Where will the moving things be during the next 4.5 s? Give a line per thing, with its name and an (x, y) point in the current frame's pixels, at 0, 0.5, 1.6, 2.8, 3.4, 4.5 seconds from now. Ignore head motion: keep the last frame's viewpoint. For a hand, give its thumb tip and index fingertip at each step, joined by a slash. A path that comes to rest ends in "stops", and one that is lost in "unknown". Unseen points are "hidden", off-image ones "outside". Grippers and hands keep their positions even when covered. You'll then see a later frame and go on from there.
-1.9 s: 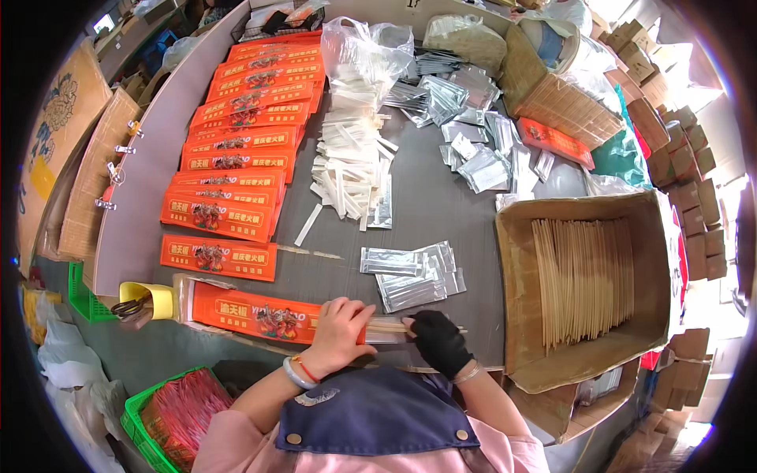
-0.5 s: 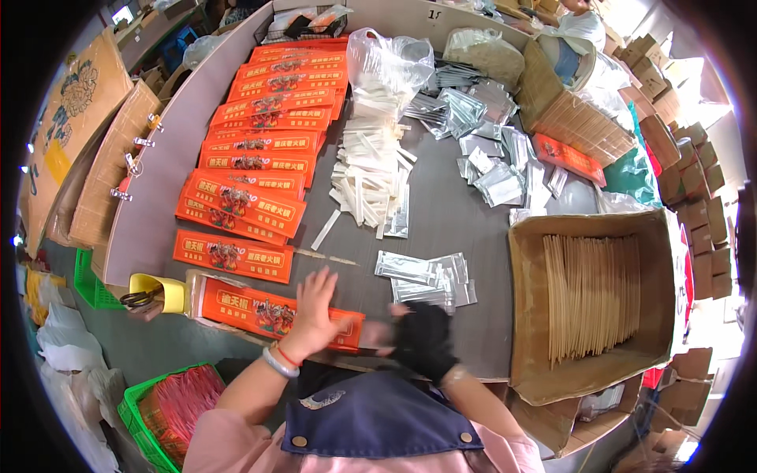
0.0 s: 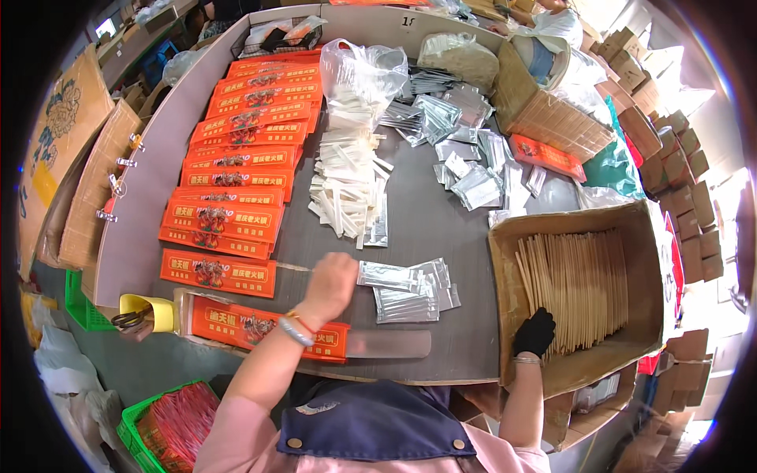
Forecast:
flat metal blade: (388, 344) (388, 344) (422, 312) (403, 337) stops
orange printed sleeve: (266, 329) (266, 329) (256, 260) (218, 270) stops
wooden chopsticks: hidden hidden hidden hidden (523, 286) (406, 339)
silver foil packet: (387, 276) (396, 325) hidden hidden hidden hidden
silver foil packet: (377, 222) (377, 222) (377, 222) (388, 258) (382, 270) (377, 343)
white wrapped toothpick: (361, 272) (395, 321) hidden hidden hidden hidden
white wrapped toothpick: hidden hidden hidden (360, 248) (377, 266) hidden
left hand: (356, 276)/(352, 272) (377, 329)/(372, 319) (315, 287)/(324, 279) (377, 304)/(380, 287) (364, 280)/(360, 274) (360, 361)/(364, 324)
right hand: (532, 319)/(536, 317) (506, 327)/(507, 320) (427, 344)/(451, 320) (461, 332)/(477, 312) (527, 330)/(533, 327) (441, 343)/(443, 331)

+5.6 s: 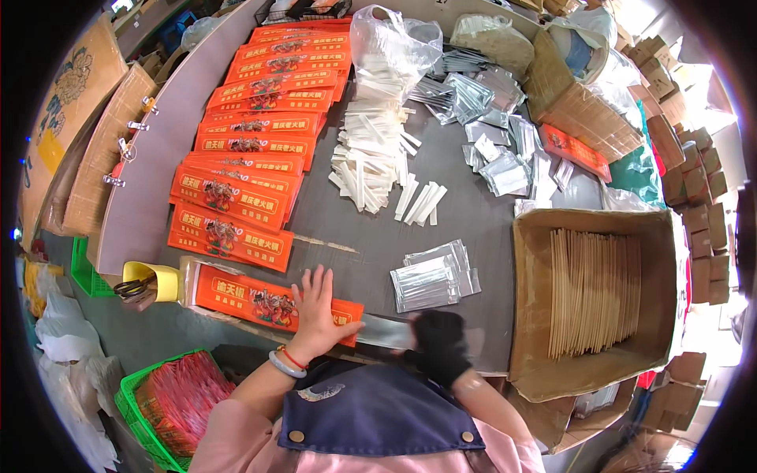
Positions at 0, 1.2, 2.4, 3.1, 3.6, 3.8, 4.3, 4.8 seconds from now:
flat metal blade: (408, 336) (427, 326) (427, 326) (414, 336) (408, 336) (427, 328) (414, 336) (400, 328)
orange printed sleeve: (276, 305) (276, 305) (301, 312) (233, 184) stops
wooden chopsticks: hidden (549, 281) (403, 318) hidden hidden hidden hidden hidden
left hand: (359, 326)/(328, 273) (408, 286)/(400, 272) (380, 331)/(399, 310) (361, 325)/(328, 272) (365, 330)/(340, 280) (371, 325)/(343, 278) (365, 332)/(339, 281) (362, 255)/(358, 253)
right hand: (396, 357)/(413, 324) (545, 321)/(551, 320) (400, 339)/(419, 306) (404, 357)/(421, 325) (416, 354)/(428, 321) (451, 353)/(464, 321) (427, 353)/(437, 319) (550, 294)/(568, 297)

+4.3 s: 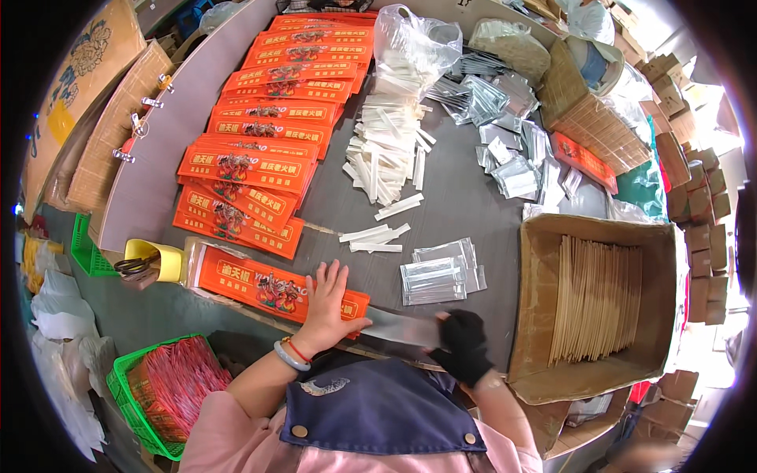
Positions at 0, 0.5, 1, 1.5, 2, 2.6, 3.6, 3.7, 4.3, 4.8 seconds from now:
flat metal blade: (416, 331) (402, 323) (402, 323) (402, 323) (402, 323) (417, 308) (420, 331) (415, 331) (415, 318) (415, 318)
orange printed sleeve: (280, 292) (280, 292) (280, 292) (279, 295) (303, 298) (272, 252) (235, 186) stops
wooden chopsticks: hidden hidden (538, 282) (434, 311) (398, 313) hidden hidden hidden hidden hidden
silver foil packet: (431, 273) (431, 273) (432, 274) (409, 322) hidden hidden hidden hidden hidden hidden
white wrapped toothpick: hidden (372, 225) (425, 264) (402, 321) hidden hidden hidden hidden hidden hidden
white wrapped toothpick: hidden hidden hidden hidden hidden hidden hidden hidden (368, 222) (430, 272)
left hand: (368, 325)/(345, 272) (369, 247)/(366, 245) (412, 278)/(409, 265) (376, 336)/(381, 308) (379, 329)/(391, 294) (357, 294)/(366, 290) (364, 320)/(340, 268) (364, 319)/(340, 268) (366, 239)/(364, 238) (412, 290)/(410, 277)
right hand: (427, 349)/(440, 316) (550, 298)/(568, 302) (534, 324)/(539, 325) (475, 333)/(472, 323) (397, 325)/(401, 314) (425, 338)/(446, 307) (419, 351)/(435, 318) (411, 349)/(426, 316) (534, 328)/(544, 324) (533, 322)/(537, 313)

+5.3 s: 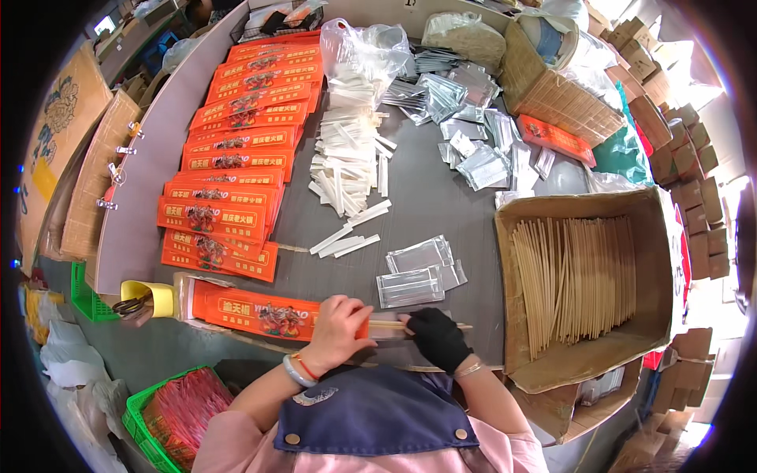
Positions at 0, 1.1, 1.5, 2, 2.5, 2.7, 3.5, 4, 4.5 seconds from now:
flat metal blade: (400, 328) (412, 329) (412, 329) (375, 328) (409, 330) (409, 330) (409, 330) (409, 330) (403, 317)
orange printed sleeve: (282, 317) (209, 217) stops
orange printed sleeve: hidden (268, 313) (268, 313) (268, 313) (268, 313) (268, 313) (269, 311) (280, 316) (264, 284)
wooden chopsticks: hidden hidden hidden hidden hidden hidden (440, 287) (408, 323) hidden
silver foil packet: hidden (406, 282) (406, 282) (406, 282) (406, 282) (406, 282) (403, 324) (399, 323) hidden
white wrapped toothpick: hidden hidden hidden hidden (340, 244) (349, 258) (389, 316) (390, 329) hidden
left hand: (367, 345)/(365, 308) (349, 325)/(318, 281) (352, 329)/(319, 281) (345, 305)/(329, 268) (331, 248)/(326, 249) (366, 268)/(362, 267) (371, 333)/(372, 312) (364, 345)/(368, 306) (340, 315)/(351, 304)
right hand: (413, 334)/(410, 320) (420, 348)/(434, 315) (419, 349)/(433, 316) (392, 328)/(411, 292) (514, 305)/(524, 304) (517, 306)/(526, 306) (487, 319)/(485, 308) (436, 330)/(434, 321) (422, 340)/(438, 308)

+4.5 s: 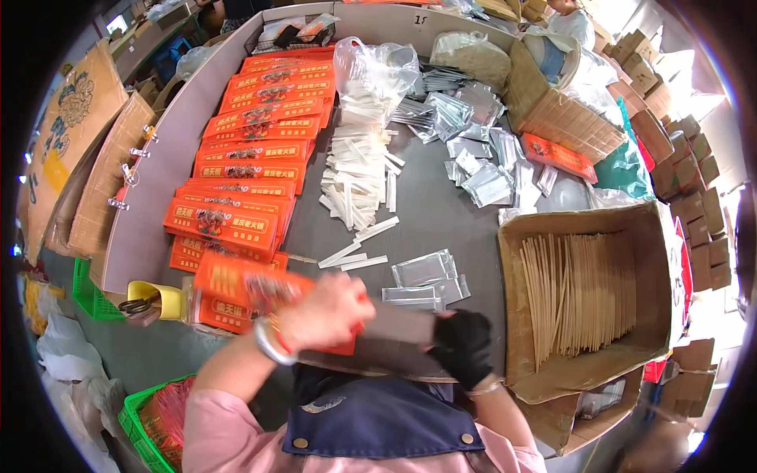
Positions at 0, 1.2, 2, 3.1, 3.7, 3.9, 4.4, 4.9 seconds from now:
flat metal blade: (408, 326) (400, 338) (400, 338) (419, 339) (400, 333) stops
orange printed sleeve: (272, 291) (230, 200) (230, 200) hidden hidden hidden hidden hidden
orange printed sleeve: (270, 322) (270, 322) (283, 322) (223, 212) stops
orange printed sleeve: hidden hidden hidden (273, 319) (273, 319) (273, 319) (273, 319) (287, 324)
wooden chopsticks: hidden hidden hidden hidden hidden hidden (532, 281) (409, 333)
silver foil packet: (410, 296) (413, 296) (385, 340) hidden hidden hidden hidden hidden
silver foil packet: hidden hidden (414, 296) (414, 296) (414, 296) (414, 296) (413, 308) (390, 338)
white wrapped toothpick: (364, 263) (403, 292) hidden hidden hidden hidden hidden hidden
white wrapped toothpick: hidden (341, 253) (341, 253) (341, 253) (344, 249) (361, 251) (406, 305) hidden
left hand: (346, 323)/(357, 314) (387, 287)/(383, 284) (364, 356)/(365, 320) (354, 335)/(322, 289) (333, 256)/(329, 253) (350, 259)/(347, 258) (391, 320)/(388, 308) (368, 354)/(371, 319)
right hand: (426, 350)/(442, 319) (529, 325)/(537, 325) (418, 347)/(414, 335) (421, 361)/(435, 328) (525, 321)/(537, 319) (531, 325)/(537, 325) (536, 325)/(543, 318) (423, 339)/(421, 329)

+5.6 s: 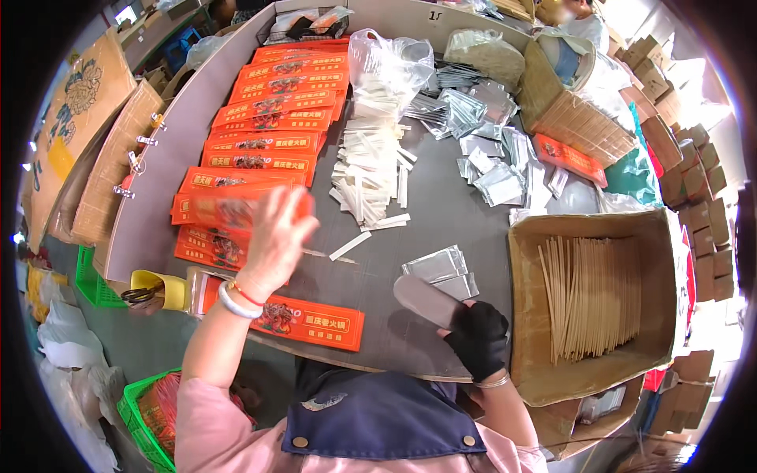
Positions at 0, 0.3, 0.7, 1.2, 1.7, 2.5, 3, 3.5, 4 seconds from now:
flat metal blade: (440, 307) (424, 332) (380, 330) (409, 329) (409, 329) (409, 329) (435, 322) (407, 342) (402, 337)
orange printed sleeve: (251, 208) (242, 170) stops
orange printed sleeve: (282, 316) (282, 316) (282, 316) (282, 316) (282, 316) (284, 317) (229, 204) stops
silver foil packet: (434, 264) (434, 264) (434, 264) (434, 264) (422, 307) hidden hidden hidden hidden
white wrapped toothpick: (349, 246) (349, 246) (349, 246) (401, 263) (416, 308) hidden hidden hidden hidden
left hand: (309, 256)/(313, 239) (359, 330)/(330, 284) (356, 317)/(338, 272) (385, 265)/(382, 262) (401, 316)/(395, 307) (364, 344)/(367, 307) (364, 339)/(353, 299) (362, 328)/(338, 291) (371, 230)/(369, 225)
right hand: (436, 339)/(460, 311) (425, 352)/(444, 320) (388, 346)/(402, 307) (542, 321)/(546, 321) (532, 323)/(534, 318) (376, 342)/(381, 322) (451, 348)/(465, 319) (411, 362)/(420, 328) (539, 318)/(550, 313)

